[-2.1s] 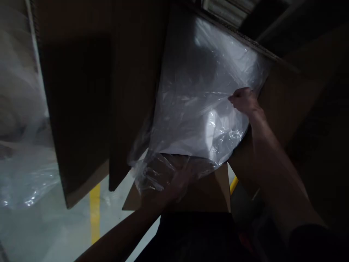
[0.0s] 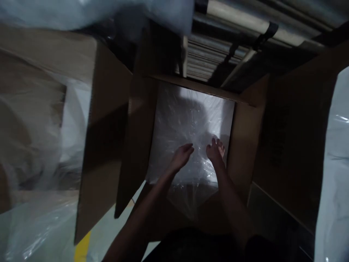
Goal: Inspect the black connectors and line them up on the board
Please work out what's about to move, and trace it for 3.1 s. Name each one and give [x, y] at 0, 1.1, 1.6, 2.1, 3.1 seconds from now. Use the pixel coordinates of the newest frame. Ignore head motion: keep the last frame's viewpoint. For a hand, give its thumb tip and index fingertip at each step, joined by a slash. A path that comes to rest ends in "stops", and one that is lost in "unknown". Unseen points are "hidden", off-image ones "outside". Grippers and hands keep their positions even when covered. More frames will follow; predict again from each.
clear plastic liner bag: [192, 142] [191, 128] [191, 130] [188, 132] [188, 132]
brown cardboard box: [191, 149] [191, 149] [191, 149] [189, 157] [190, 141]
left hand: [191, 149]/[191, 145] [189, 142]/[190, 142] [191, 141]/[189, 137] [155, 241]/[158, 234] [188, 162]/[187, 148]
right hand: [210, 145]/[214, 138] [190, 147]/[192, 140] [186, 161]/[190, 145] [224, 225]/[223, 227] [203, 103]/[209, 101]

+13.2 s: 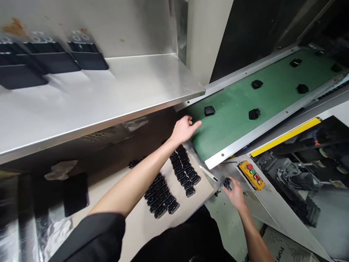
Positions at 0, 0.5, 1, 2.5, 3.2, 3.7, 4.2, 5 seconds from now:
slim black connector: [209, 111] [210, 108] [200, 140] hidden outside outside outside [123, 153]
wide black connector: [227, 183] [248, 179] [242, 179] outside outside [88, 254] [112, 227] [158, 135]
left hand: [202, 122]/[195, 121] [213, 113]/[205, 109] [202, 138]/[199, 137] outside outside outside [67, 259]/outside [132, 155]/[126, 159]
right hand: [226, 186]/[228, 177] [251, 186]/[241, 174] [258, 177]/[232, 173] outside outside/[84, 259] outside/[99, 246] [104, 231]/[116, 230] [155, 139]/[158, 135]

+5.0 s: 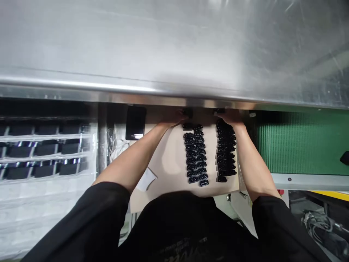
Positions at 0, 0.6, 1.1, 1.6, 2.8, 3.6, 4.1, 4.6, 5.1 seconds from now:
slim black connector: [187, 114] [185, 120] [182, 129] outside outside [151, 257] hidden hidden hidden
white fabric glove: [143, 177] [143, 177] [143, 177] [143, 177] [143, 177] [143, 177] [143, 177] [143, 177] [133, 173]

